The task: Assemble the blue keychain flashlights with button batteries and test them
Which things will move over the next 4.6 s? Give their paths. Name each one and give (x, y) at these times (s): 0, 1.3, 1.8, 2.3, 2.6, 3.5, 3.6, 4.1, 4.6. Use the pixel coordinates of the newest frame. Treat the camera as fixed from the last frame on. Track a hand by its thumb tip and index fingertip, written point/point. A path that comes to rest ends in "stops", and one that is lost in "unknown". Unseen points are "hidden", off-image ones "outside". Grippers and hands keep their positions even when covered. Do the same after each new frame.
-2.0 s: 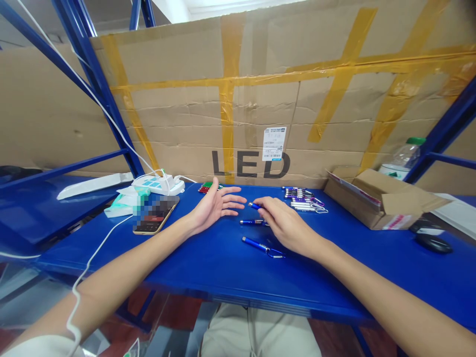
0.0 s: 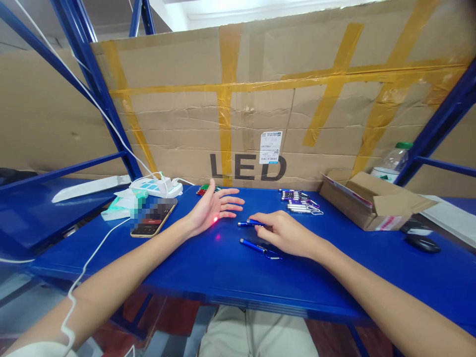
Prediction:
blue keychain flashlight: (257, 222) (256, 217) (255, 226) (257, 219) (255, 222) (255, 241) stops
blue keychain flashlight: (247, 225) (247, 225) (247, 225) (247, 225) (247, 225) (247, 223) (247, 223) (254, 225) (258, 210)
right hand: (255, 226)/(247, 227) (254, 222)/(247, 224) (252, 228)/(245, 232) (253, 222)/(247, 225) (252, 225)/(245, 227) (251, 228)/(244, 227) (253, 228)/(241, 222) (256, 224)/(257, 227) (256, 212)/(253, 212)

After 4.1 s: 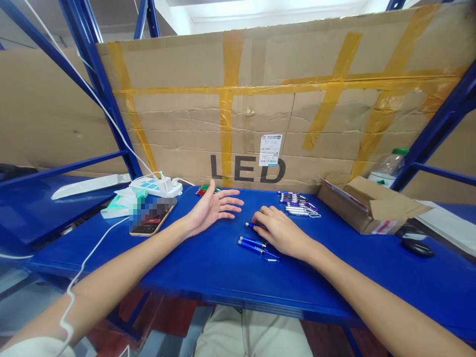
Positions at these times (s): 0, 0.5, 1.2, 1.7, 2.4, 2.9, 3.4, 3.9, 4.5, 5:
blue keychain flashlight: (252, 226) (257, 211) (253, 224) (256, 221) (256, 217) (256, 219) (254, 223) (253, 222) (257, 220) (255, 226)
right hand: (255, 226)/(256, 228) (255, 214)/(252, 214) (250, 226)/(245, 224) (254, 223)/(249, 222) (252, 219)/(247, 216) (252, 222)/(246, 220) (250, 225)/(245, 223) (249, 223)/(243, 221) (252, 223)/(247, 221) (251, 228)/(245, 227)

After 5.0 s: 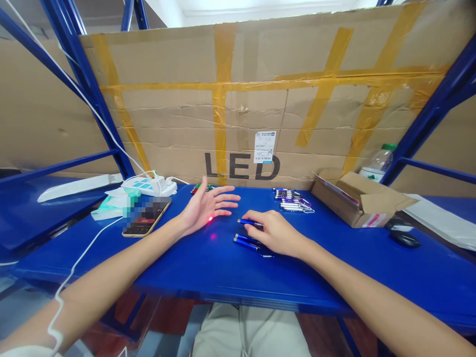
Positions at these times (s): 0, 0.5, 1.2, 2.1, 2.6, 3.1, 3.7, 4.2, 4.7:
blue keychain flashlight: (247, 245) (247, 245) (252, 246) (218, 220) (205, 210) stops
blue keychain flashlight: (248, 239) (248, 239) (249, 238) (218, 216) (206, 208) stops
blue keychain flashlight: (250, 223) (248, 224) (250, 232) (218, 212) (206, 205) stops
left hand: (208, 175)/(236, 188) (207, 175)/(236, 189) (249, 246)/(255, 227) unknown
right hand: (246, 225)/(240, 225) (248, 226)/(244, 225) (261, 212)/(258, 218) (261, 215)/(261, 220) (260, 217)/(260, 220) stops

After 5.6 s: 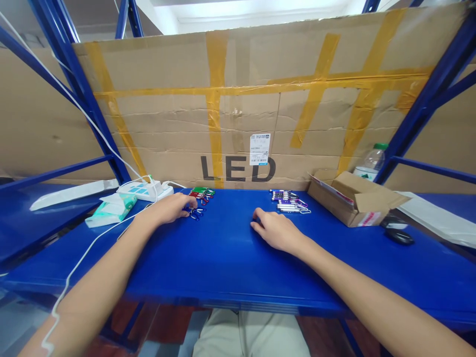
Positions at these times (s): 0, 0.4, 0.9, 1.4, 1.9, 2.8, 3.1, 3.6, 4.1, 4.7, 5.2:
blue keychain flashlight: (196, 211) (194, 209) (196, 205) (198, 203) (200, 203) hidden hidden hidden (193, 201) stops
silver keychain flashlight: (290, 210) (290, 210) (290, 210) (290, 210) (290, 210) (290, 210) (288, 209) (283, 213) (247, 235) (248, 231) (248, 231)
pair of silver keychain flashlights: (288, 206) (288, 206) (288, 206) (288, 206) (288, 206) (288, 206) (287, 205) (284, 209) (245, 229) (246, 226) (245, 225)
right hand: (254, 222)/(256, 221) (254, 223)/(255, 220) (254, 223)/(255, 219) (253, 222)/(254, 219) (253, 222)/(254, 219) (300, 202)/(295, 200) (292, 210)/(289, 206) (286, 214)/(286, 211) (247, 235)/(247, 230) (248, 232)/(248, 228) (255, 233)/(253, 231)

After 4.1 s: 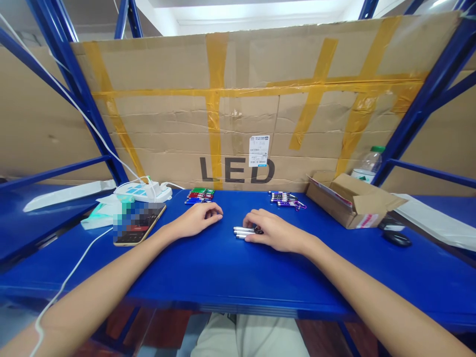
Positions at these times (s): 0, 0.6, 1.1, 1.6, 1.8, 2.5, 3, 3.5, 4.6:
silver keychain flashlight: (246, 237) (247, 234) (247, 233) (250, 235) (250, 235) (249, 236) (245, 236) (241, 218) (234, 212)
left hand: (223, 216)/(223, 216) (224, 218)/(224, 219) (225, 220)/(225, 221) (226, 221)/(227, 221) (230, 218)/(231, 218) (239, 223)/(238, 225) (243, 237)/(240, 234) (239, 219)/(239, 219) (235, 215)/(236, 213)
right hand: (247, 237)/(247, 232) (248, 234)/(247, 230) (254, 235)/(253, 233) (257, 237)/(255, 236) (257, 236)/(256, 236) (265, 224)/(264, 227) (254, 239)/(256, 239) (244, 223)/(246, 226) (250, 214)/(240, 212)

